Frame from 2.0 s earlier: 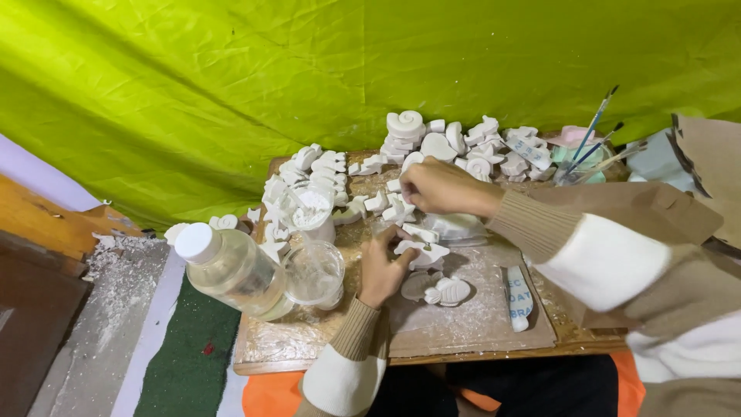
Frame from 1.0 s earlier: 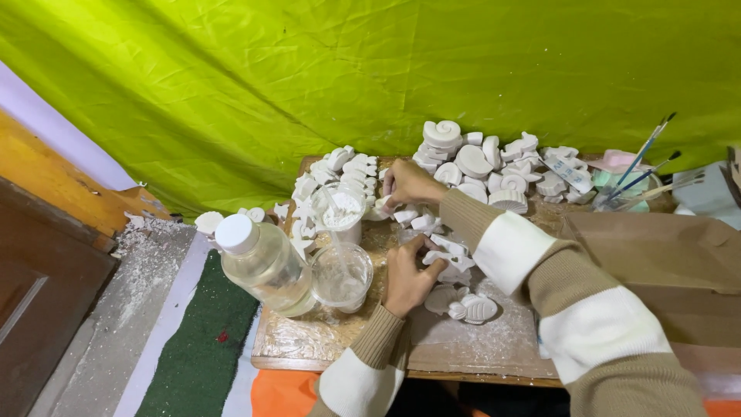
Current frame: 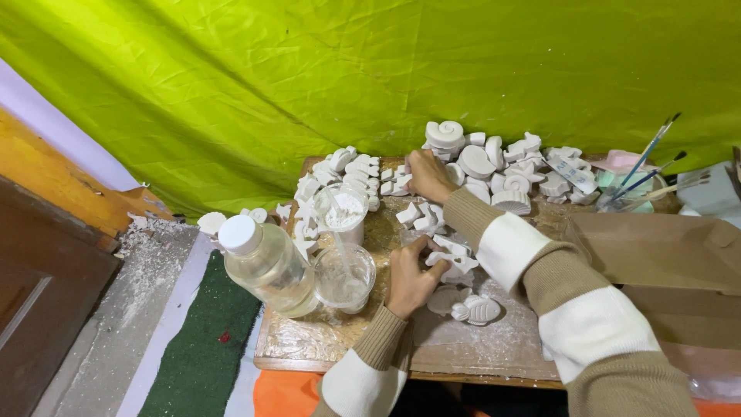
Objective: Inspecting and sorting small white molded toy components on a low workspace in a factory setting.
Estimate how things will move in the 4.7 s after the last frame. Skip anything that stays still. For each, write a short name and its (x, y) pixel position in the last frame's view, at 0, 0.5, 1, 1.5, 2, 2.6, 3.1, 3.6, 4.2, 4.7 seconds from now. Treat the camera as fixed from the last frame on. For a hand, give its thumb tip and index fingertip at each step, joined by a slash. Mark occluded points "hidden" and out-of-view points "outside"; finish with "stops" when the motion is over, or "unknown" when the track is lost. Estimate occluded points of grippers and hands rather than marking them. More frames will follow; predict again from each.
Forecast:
right hand: (409, 188)/(410, 176) (422, 207)/(414, 198) (436, 235)/(410, 207) (417, 222)/(409, 203) (407, 222)/(401, 202) (424, 212)/(419, 199) (412, 212)/(413, 202) (405, 212)/(408, 198) (394, 195)/(393, 189) (393, 193)/(391, 186)

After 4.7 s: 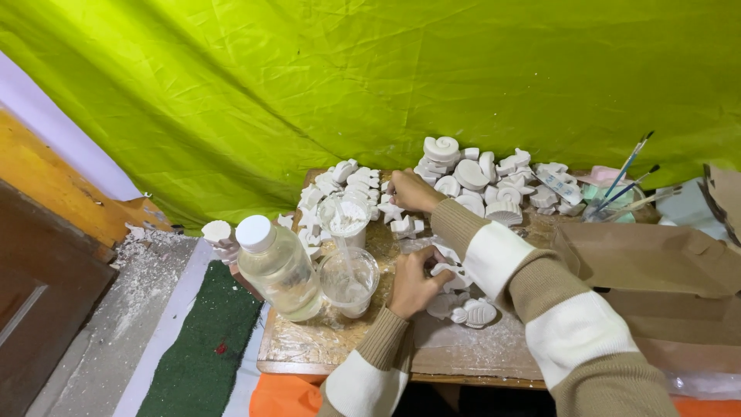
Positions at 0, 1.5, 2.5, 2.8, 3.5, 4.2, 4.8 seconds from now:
right hand: (392, 203)/(390, 197) (422, 206)/(416, 199) (432, 204)/(430, 195) (430, 202)/(429, 194) (428, 202)/(427, 193) (453, 231)/(450, 215) (440, 220)/(436, 208)

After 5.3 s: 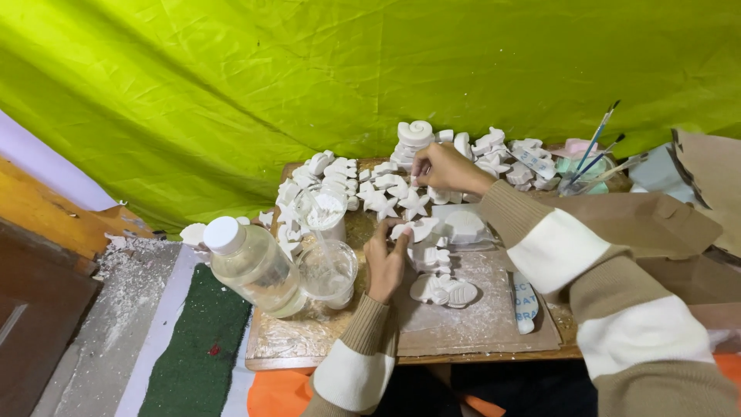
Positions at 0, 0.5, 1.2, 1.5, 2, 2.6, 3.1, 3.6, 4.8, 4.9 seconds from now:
white molded dolphin-like figure: (416, 229) (392, 219) (396, 217) (401, 200) (380, 221) (394, 222) (401, 225) stops
white molded ribbed fish: (433, 241) (433, 241) (433, 241) (433, 241) (433, 241) (433, 241) (433, 241) (429, 235) (371, 218) (371, 220)
white molded seahorse-like figure: hidden hidden hidden hidden hidden hidden hidden (418, 203) (411, 203) (404, 213)
left hand: (408, 234)/(406, 226) (384, 223)/(378, 209) (397, 229)/(399, 214) (375, 221)/(370, 217) (384, 238)/(359, 224) (390, 240)/(373, 217) (386, 235)/(374, 217) (410, 232)/(404, 238) (365, 225)/(356, 217) (363, 229)/(354, 220)
right hand: (418, 186)/(416, 178) (409, 220)/(406, 215) (403, 233)/(394, 213) (409, 211)/(406, 192) (390, 231)/(383, 205) (409, 226)/(407, 211) (429, 224)/(427, 216) (442, 246)/(435, 236) (421, 215)/(413, 206) (414, 223)/(408, 213)

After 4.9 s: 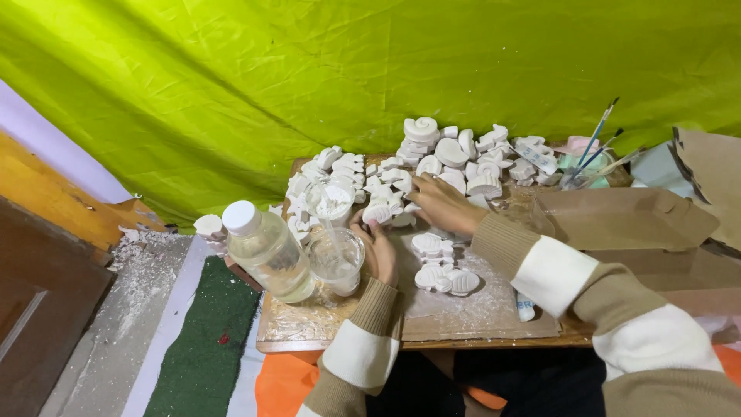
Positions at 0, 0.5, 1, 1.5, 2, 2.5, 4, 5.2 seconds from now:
white molded ribbed fish: (380, 212) (377, 213) (384, 216) (385, 216) (389, 212) (375, 159) (342, 156) (331, 147)
white molded seahorse-like figure: (411, 206) (408, 203) (371, 148) (380, 155) (384, 150) hidden hidden hidden
left hand: (372, 220)/(363, 212) (366, 222)/(359, 213) (374, 221)/(367, 213) (377, 222)/(369, 214) (379, 220)/(372, 213) (408, 213)/(393, 201) (412, 218)/(401, 203) (423, 223)/(419, 211)
right hand: (421, 215)/(415, 205) (414, 211)/(407, 200) (385, 144)/(381, 139) (386, 148)/(385, 149) (383, 200)/(379, 193) (377, 164)/(377, 156) (345, 154)/(338, 146) (328, 130)/(325, 136)

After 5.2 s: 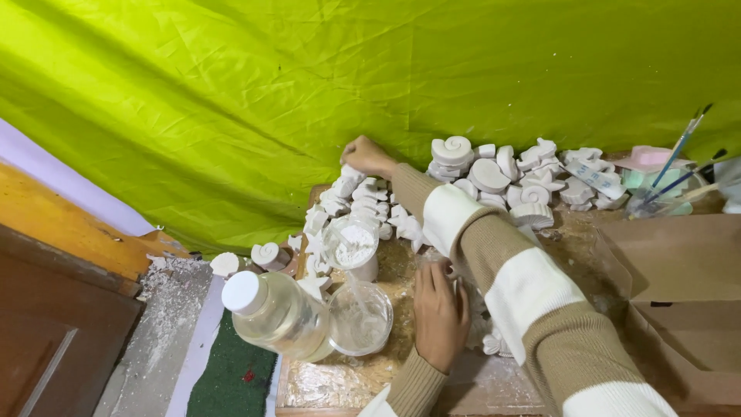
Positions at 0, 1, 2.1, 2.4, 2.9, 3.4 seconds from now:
white molded ribbed fish: (350, 178) (334, 182) (349, 185) hidden hidden hidden
left hand: (459, 277)/(453, 263) (477, 294)/(474, 289) (493, 300)/(488, 295) (489, 302)/(484, 296) (486, 298)/(481, 296) (477, 294)/(473, 302)
right hand: (345, 161)/(342, 167) (340, 170)/(346, 176) (357, 169)/(353, 171) (341, 158)/(358, 171) (371, 166)/(365, 165) (359, 181)/(368, 174)

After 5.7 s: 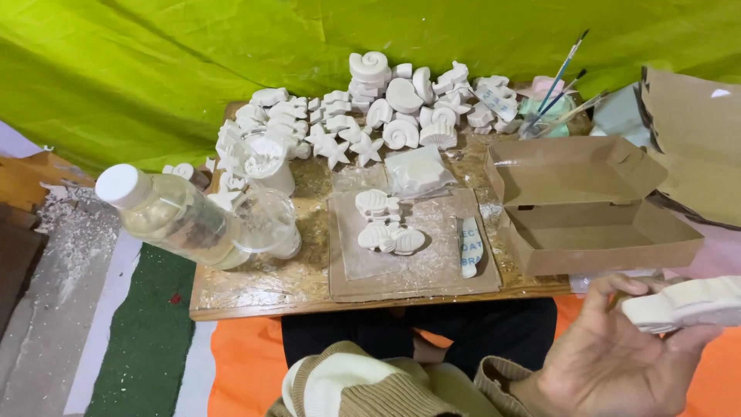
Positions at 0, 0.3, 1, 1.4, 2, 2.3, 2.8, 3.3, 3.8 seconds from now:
white molded ribbed fish: (688, 305) (640, 221) (289, 64) (251, 82) (251, 93) (260, 89) stops
white molded ribbed fish: (376, 203) (376, 203) (376, 203) (376, 203) (376, 203) (376, 203) (376, 203) (377, 202) (300, 74)
left hand: (659, 314)/(698, 287) (500, 376)/(552, 369) (402, 243)/(364, 202) (399, 234)/(364, 203) (396, 234)/(362, 203) (398, 236)/(362, 203) (398, 252)/(366, 211) (383, 247)/(370, 217) (381, 247)/(367, 213)
right hand: (672, 289)/(686, 251) (638, 250)/(664, 210) (300, 75)/(294, 57) (259, 88)/(256, 78) (259, 91)/(260, 89) (271, 85)/(266, 73) (397, 194)/(393, 175) (391, 210)/(380, 184) (309, 79)/(302, 64)

